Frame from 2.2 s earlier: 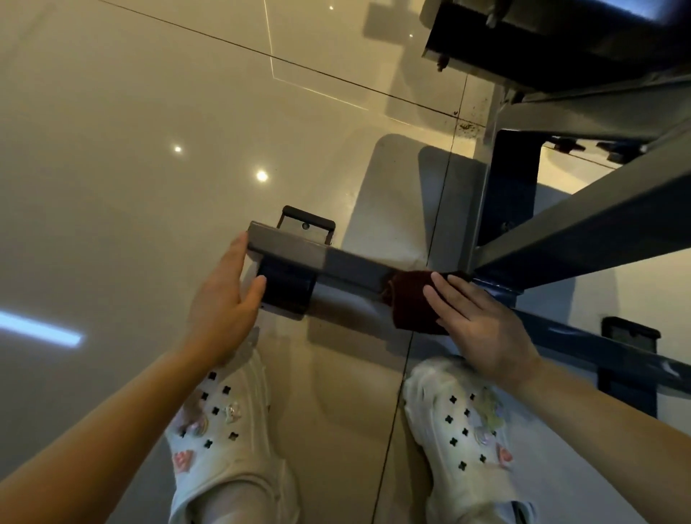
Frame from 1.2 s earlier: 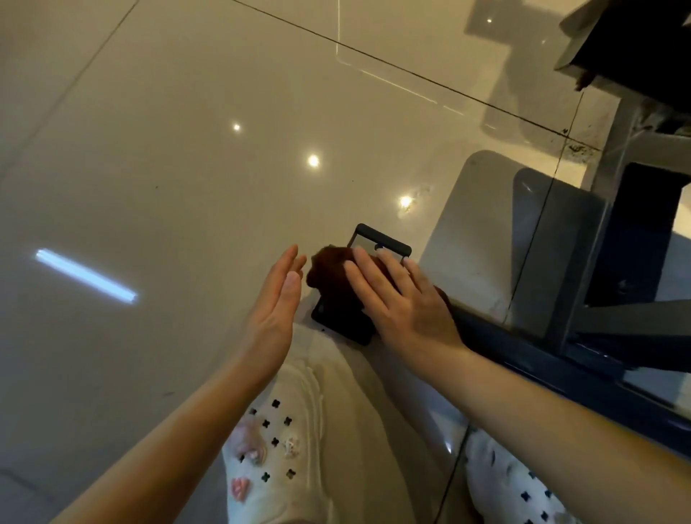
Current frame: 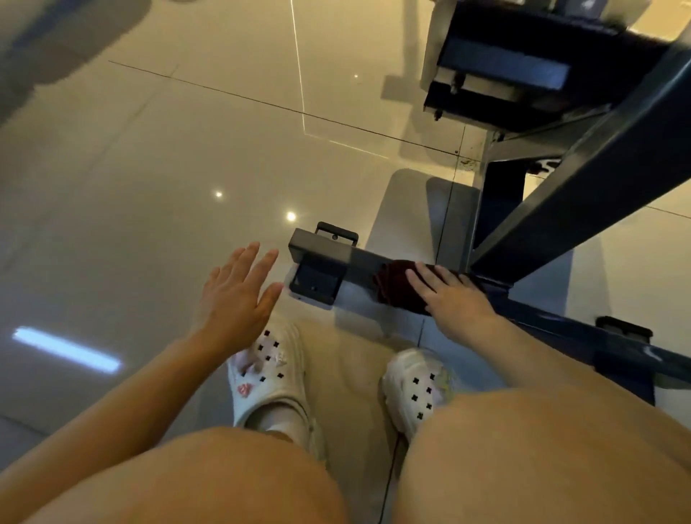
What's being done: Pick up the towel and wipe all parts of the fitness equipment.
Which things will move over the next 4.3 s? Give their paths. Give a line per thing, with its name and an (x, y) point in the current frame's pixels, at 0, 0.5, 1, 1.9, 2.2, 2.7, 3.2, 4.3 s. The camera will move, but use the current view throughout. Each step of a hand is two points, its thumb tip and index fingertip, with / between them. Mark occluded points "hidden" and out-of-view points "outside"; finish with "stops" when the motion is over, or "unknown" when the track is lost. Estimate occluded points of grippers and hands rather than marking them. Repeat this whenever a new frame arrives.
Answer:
dark reddish-brown towel: (410, 286) (332, 260) (331, 261) (393, 275) (495, 312) (411, 281) (475, 304) (432, 236)
left hand: (279, 283)/(272, 245) (276, 255)/(266, 233) (291, 259)/(282, 231) (359, 286)/(352, 255) (367, 300)/(361, 269) (383, 295)/(379, 265) (427, 313)/(431, 290) (401, 244)/(408, 222)
right hand: (431, 302)/(409, 265) (343, 282)/(309, 243) (348, 279)/(334, 242) (397, 291)/(383, 250) (513, 333)/(488, 285) (403, 295)/(392, 255) (513, 339)/(489, 296) (448, 220)/(447, 197)

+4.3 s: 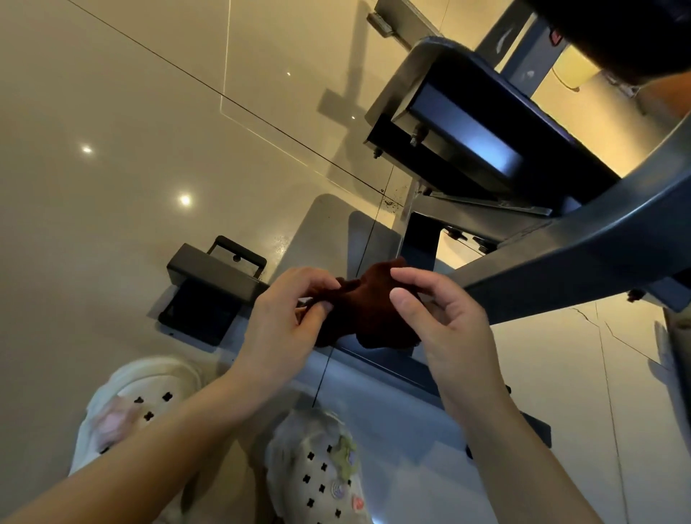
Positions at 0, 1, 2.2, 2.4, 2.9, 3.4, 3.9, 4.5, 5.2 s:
dark reddish-brown towel: (367, 307) (342, 299) (419, 282) (436, 273) (438, 289) (424, 292) (419, 261) (413, 254) (422, 246)
left hand: (325, 301)/(342, 284) (342, 288)/(376, 285) (418, 251)/(426, 233) (474, 274)/(479, 242) (430, 286)/(456, 278) (421, 277)/(433, 265) (416, 286)/(435, 269) (417, 264)/(427, 253) (439, 268)/(443, 250)
right hand: (391, 295)/(395, 268) (348, 295)/(342, 277) (517, 273)/(525, 238) (535, 237)/(543, 194) (531, 236)/(540, 208) (531, 238)/(541, 213) (528, 241)/(534, 217) (490, 269)/(501, 243) (484, 273)/(491, 247)

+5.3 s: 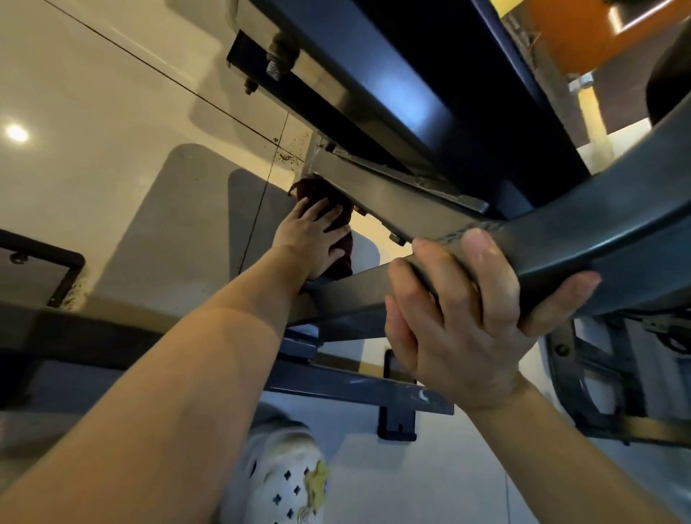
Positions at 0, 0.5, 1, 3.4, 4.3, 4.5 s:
dark reddish-brown towel: (326, 218) (312, 243) (325, 213) (341, 194) (422, 282) (615, 323)
left hand: (345, 248)/(349, 221) (300, 272)/(325, 254) (341, 230)/(346, 205) (328, 180)/(344, 153) (420, 254)/(475, 226) (640, 271)/outside
right hand: (393, 286)/(403, 252) (400, 281)/(405, 256) (400, 282)/(402, 253) (387, 276)/(381, 261) (452, 340)/(477, 285) outside

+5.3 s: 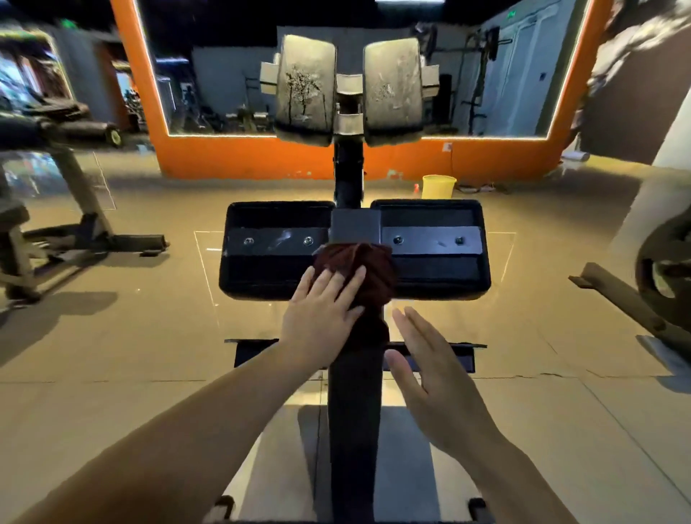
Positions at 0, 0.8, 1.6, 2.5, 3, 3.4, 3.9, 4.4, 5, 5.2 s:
dark reddish-brown towel: (358, 272) (357, 321) (357, 225) (352, 226) (217, 256) (195, 287) (218, 253) (259, 245) (268, 252) (243, 246)
left hand: (362, 304)/(360, 270) (359, 361)/(358, 320) (353, 227)/(358, 198) (340, 218)/(354, 203) (204, 220)/(221, 195) (192, 282)/(183, 269) (200, 247)/(199, 238) (193, 212)/(223, 187) (198, 214)/(218, 186) (196, 209)/(216, 184)
right hand: (390, 353)/(392, 302) (368, 405)/(377, 353) (331, 289)/(339, 252) (331, 241)/(354, 218) (245, 229)/(226, 217) (237, 282)/(229, 267) (265, 233)/(273, 223) (260, 221)/(299, 210) (268, 217)/(314, 212) (225, 221)/(263, 212)

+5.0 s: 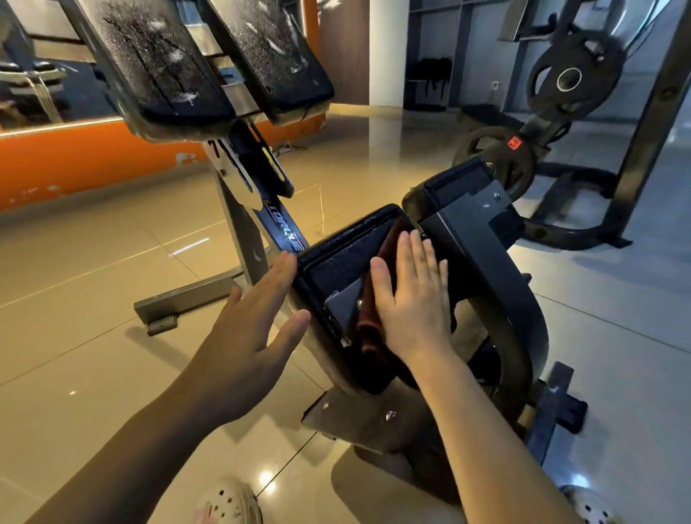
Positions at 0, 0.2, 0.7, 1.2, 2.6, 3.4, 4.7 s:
dark reddish-brown towel: (384, 306) (389, 316) (399, 316) (407, 342) (385, 398) (357, 301) (271, 320)
left hand: (308, 314)/(297, 249) (304, 306)/(297, 246) (306, 310)/(296, 247) (310, 309)/(295, 251) (300, 304)/(291, 247) (284, 277)/(290, 229) (230, 239)/(250, 226)
right hand: (380, 259)/(406, 225) (335, 299)/(346, 257) (366, 300)/(382, 260) (417, 299)/(439, 275) (411, 350)/(411, 331) (358, 246)/(359, 216) (279, 280)/(296, 260)

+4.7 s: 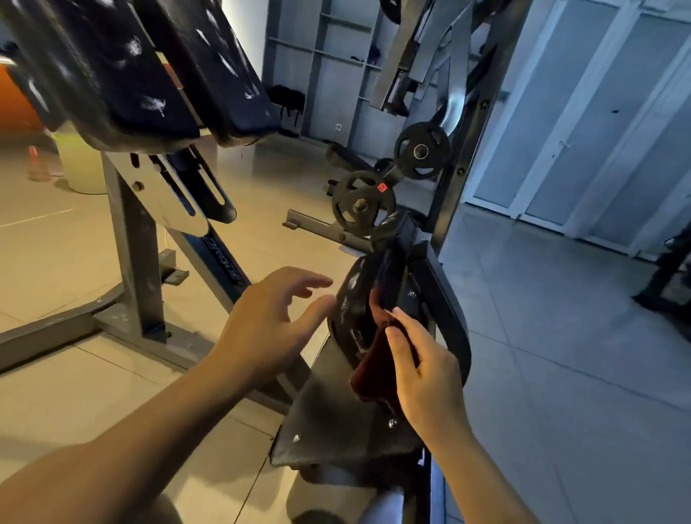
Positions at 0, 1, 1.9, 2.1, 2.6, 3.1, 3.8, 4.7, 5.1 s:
dark reddish-brown towel: (380, 362) (283, 361) (370, 284) (375, 267) (350, 291) (367, 265) (375, 264) (367, 271) (360, 317)
left hand: (342, 292)/(339, 277) (264, 305)/(286, 297) (379, 265)/(383, 252) (379, 250)/(381, 264) (361, 282)/(375, 255) (372, 264)/(374, 248) (373, 254)/(383, 243) (366, 263)/(378, 248) (356, 333)/(356, 287)
right hand: (392, 327)/(386, 307) (329, 330)/(324, 323) (389, 288)/(388, 269) (387, 290)/(388, 270) (386, 288)/(383, 273) (386, 291)/(387, 273) (390, 295)/(387, 274) (390, 295)/(392, 276) (384, 298)/(389, 276)

